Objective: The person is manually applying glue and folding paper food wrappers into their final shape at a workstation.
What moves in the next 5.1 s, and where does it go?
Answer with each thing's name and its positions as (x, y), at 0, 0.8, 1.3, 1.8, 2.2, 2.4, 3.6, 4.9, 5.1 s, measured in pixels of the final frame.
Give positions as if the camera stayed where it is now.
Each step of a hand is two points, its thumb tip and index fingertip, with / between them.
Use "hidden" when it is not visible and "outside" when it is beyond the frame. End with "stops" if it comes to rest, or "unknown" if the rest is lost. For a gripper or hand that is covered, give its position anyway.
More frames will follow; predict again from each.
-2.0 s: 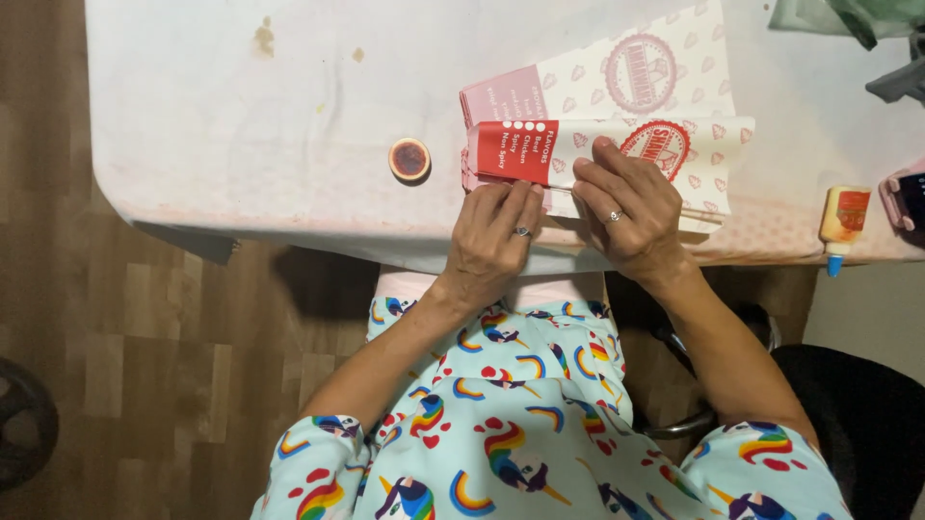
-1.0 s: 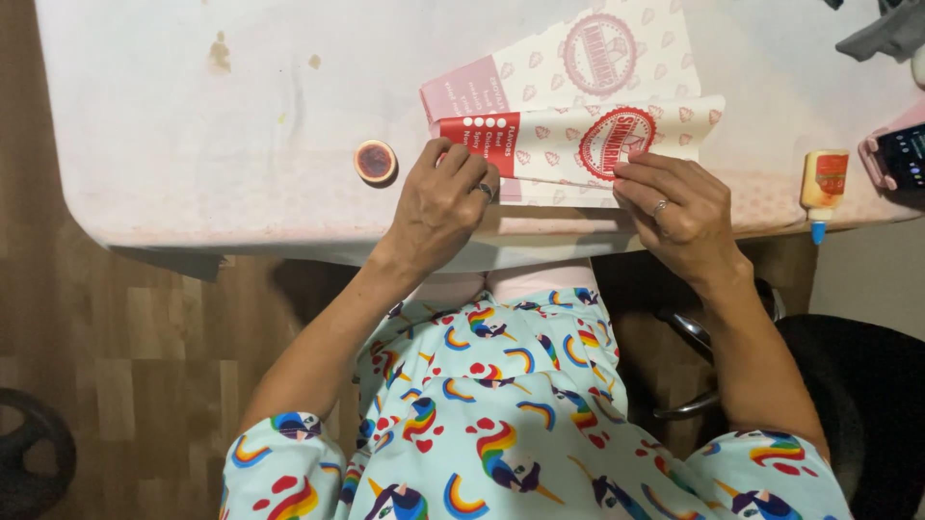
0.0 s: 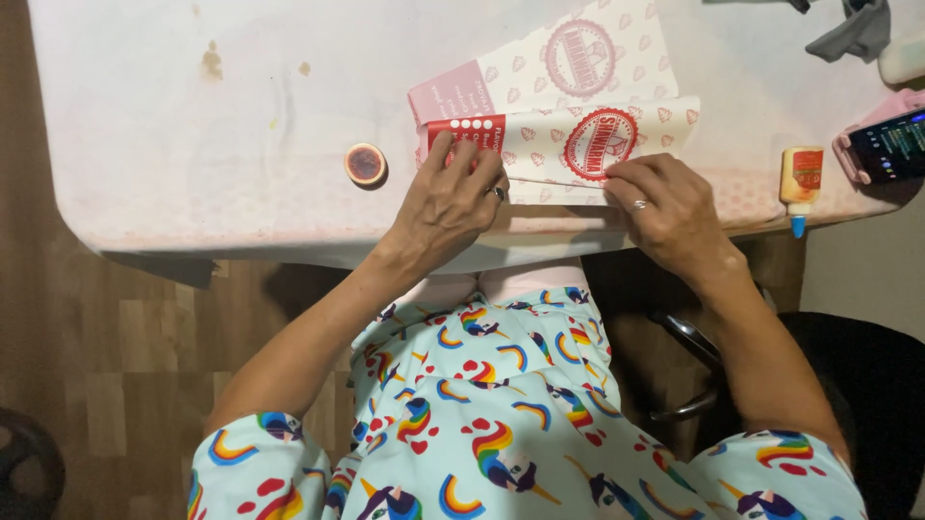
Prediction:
red and white shawarma paper wrapper: (561, 146) (558, 145) (584, 140) (539, 138) (556, 137) (550, 139) (547, 143) (549, 148) (561, 149)
left hand: (493, 181)/(492, 178) (523, 213)/(544, 166) (526, 214)/(559, 192) (508, 207)/(521, 190) (510, 205)/(535, 190) (497, 204)/(534, 178) (492, 199)/(541, 168) (492, 201)/(546, 172) (501, 214)/(542, 194)
right hand: (608, 184)/(609, 183) (638, 195)/(609, 191) (403, 172)/(382, 149) (490, 145)/(474, 117) (422, 144)/(401, 128) (477, 136)/(458, 118) (605, 133)/(593, 103) (588, 140)/(588, 113) (443, 152)/(427, 129)

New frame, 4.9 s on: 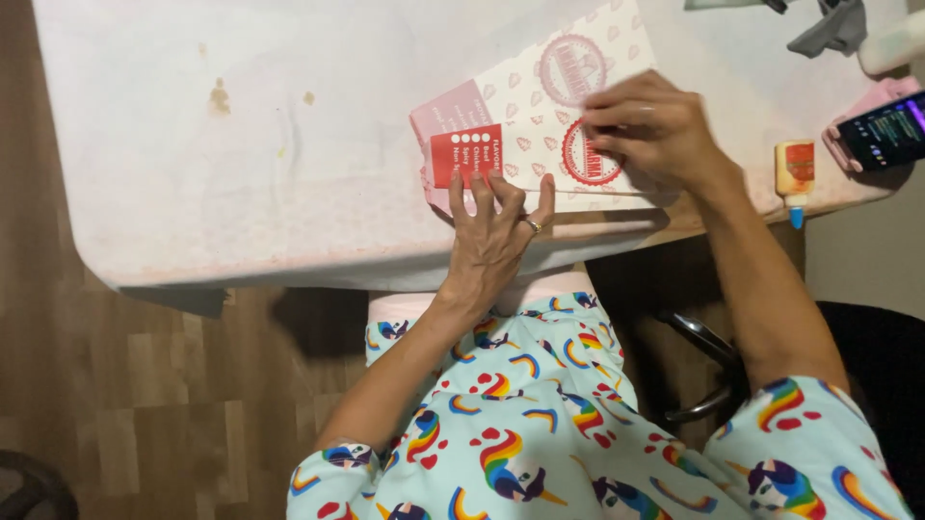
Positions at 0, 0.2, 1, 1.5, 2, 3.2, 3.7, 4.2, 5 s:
red and white shawarma paper wrapper: (552, 155) (563, 155) (558, 152) (320, 75) (320, 90) (322, 107) stops
red and white shawarma paper wrapper: (538, 95) (538, 95) (538, 95) (538, 95) (538, 95) (556, 128) stops
left hand: (498, 209)/(549, 178) (507, 222)/(546, 199) (521, 186)/(548, 169) (271, 144)/(285, 116) (358, 149)/(358, 122) (506, 204)/(498, 197) (503, 199)/(497, 196) (505, 197)/(495, 199) (470, 210)/(458, 209)
right hand: (587, 144)/(586, 118) (448, 166)/(432, 144) (714, 129)/(722, 103) (710, 123)/(715, 106) (591, 202)/(599, 190) (586, 202)/(594, 194) (588, 197)/(591, 193) (589, 192)/(589, 191) (516, 206)/(521, 208)

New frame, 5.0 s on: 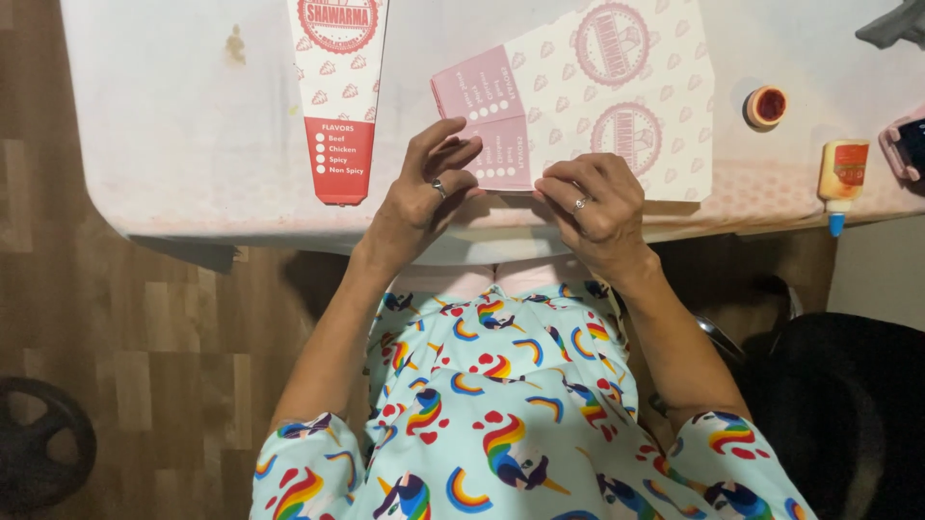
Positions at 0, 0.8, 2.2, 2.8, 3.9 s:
red and white shawarma paper wrapper: (581, 107) (590, 102) (593, 98) (600, 98) (613, 101)
left hand: (485, 186)/(472, 184) (487, 164)/(463, 174) (492, 213)/(514, 173) (517, 231)/(544, 182) (496, 208)/(571, 173)
right hand: (534, 186)/(539, 188) (535, 174)/(543, 169) (578, 172)/(587, 170) (582, 173)/(598, 169) (631, 177)/(652, 173)

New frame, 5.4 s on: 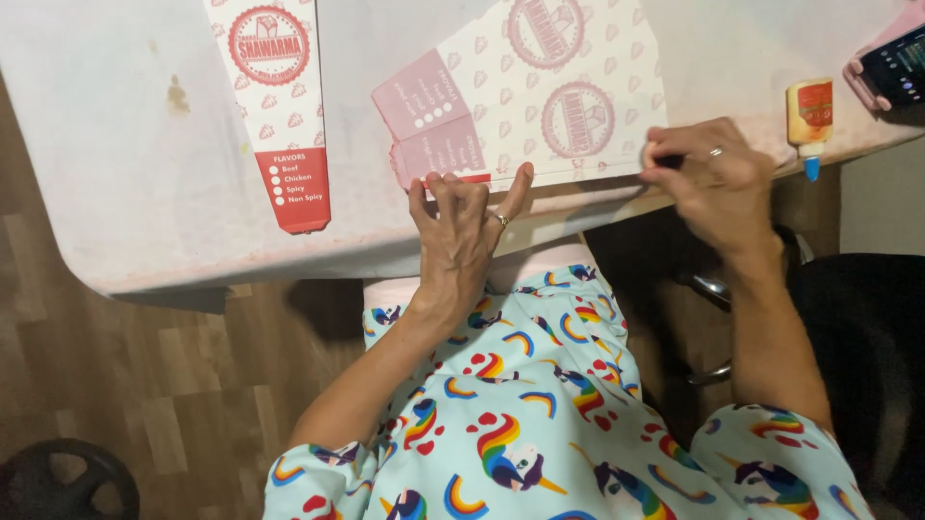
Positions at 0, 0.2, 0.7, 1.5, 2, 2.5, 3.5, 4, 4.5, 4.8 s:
red and white shawarma paper wrapper: (529, 95) (528, 94) (528, 94) (520, 98) (518, 97) (520, 99) (517, 100) (511, 99) (508, 91) (514, 81)
small round orange cap with dark red centre: (658, 156) (570, 173) (565, 174) (470, 181) hidden hidden (359, 177) stops
left hand: (451, 202)/(528, 168) (465, 211)/(527, 168) (495, 227)/(523, 175) (514, 218)/(476, 171) (484, 183)/(468, 167) (508, 180)/(495, 164) (427, 187)/(425, 200) (472, 205)/(468, 193) (497, 199)/(472, 163) (496, 198)/(471, 162)
right hand: (640, 164)/(651, 149) (548, 185)/(561, 174) (543, 190)/(551, 170) (506, 192)/(516, 156) (527, 180)/(527, 168) (529, 182)/(526, 170) (523, 169)/(529, 170) (519, 172)/(523, 172) (519, 146)/(535, 145) outside

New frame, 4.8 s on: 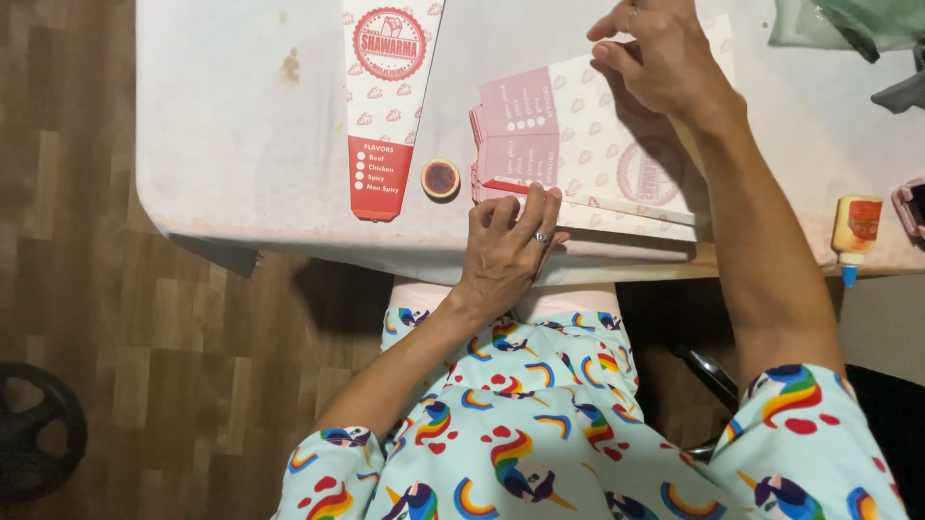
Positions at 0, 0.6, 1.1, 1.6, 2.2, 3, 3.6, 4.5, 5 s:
red and white shawarma paper wrapper: (607, 130) (611, 167) (615, 172) (619, 172) (620, 176) (620, 179) (619, 177) (640, 172) (623, 169)
left hand: (569, 230)/(554, 193) (568, 229)/(554, 198) (540, 188)/(543, 186) (533, 195)/(529, 196) (531, 194)/(526, 200) (542, 200)/(543, 204) (568, 226)/(600, 193) (563, 240)/(579, 244) (561, 237)/(594, 218)
right hand: (598, 48)/(598, 41) (590, 199)/(596, 199) (589, 201)/(592, 204) (595, 203)/(598, 207) (675, 219)/(672, 225) (688, 224)/(687, 228) (702, 236)/(672, 227) (477, 185)/(467, 166) (518, 172)/(510, 151)

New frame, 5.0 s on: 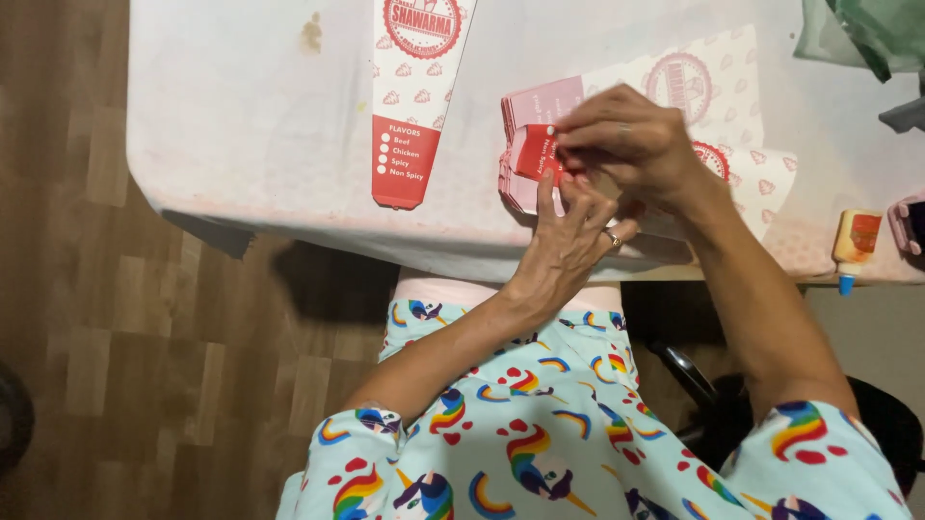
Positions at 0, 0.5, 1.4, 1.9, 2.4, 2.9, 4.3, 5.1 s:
red and white shawarma paper wrapper: (658, 168) (645, 172) (655, 173) (665, 167) (669, 179) (662, 179) (430, 74) (439, 82)
left hand: (587, 233)/(623, 216) (577, 229)/(647, 198) (579, 226)/(650, 198) (578, 235)/(621, 217) (594, 227)/(658, 197) (600, 193)/(648, 191) (425, 129)/(384, 117) (567, 212)/(569, 202)
right hand: (561, 164)/(557, 141) (688, 159)/(691, 135) (741, 165)/(758, 143) (517, 155)/(518, 146) (787, 165)/(800, 159) (772, 226)/(780, 219) (672, 231)/(684, 225) (679, 231)/(674, 227)

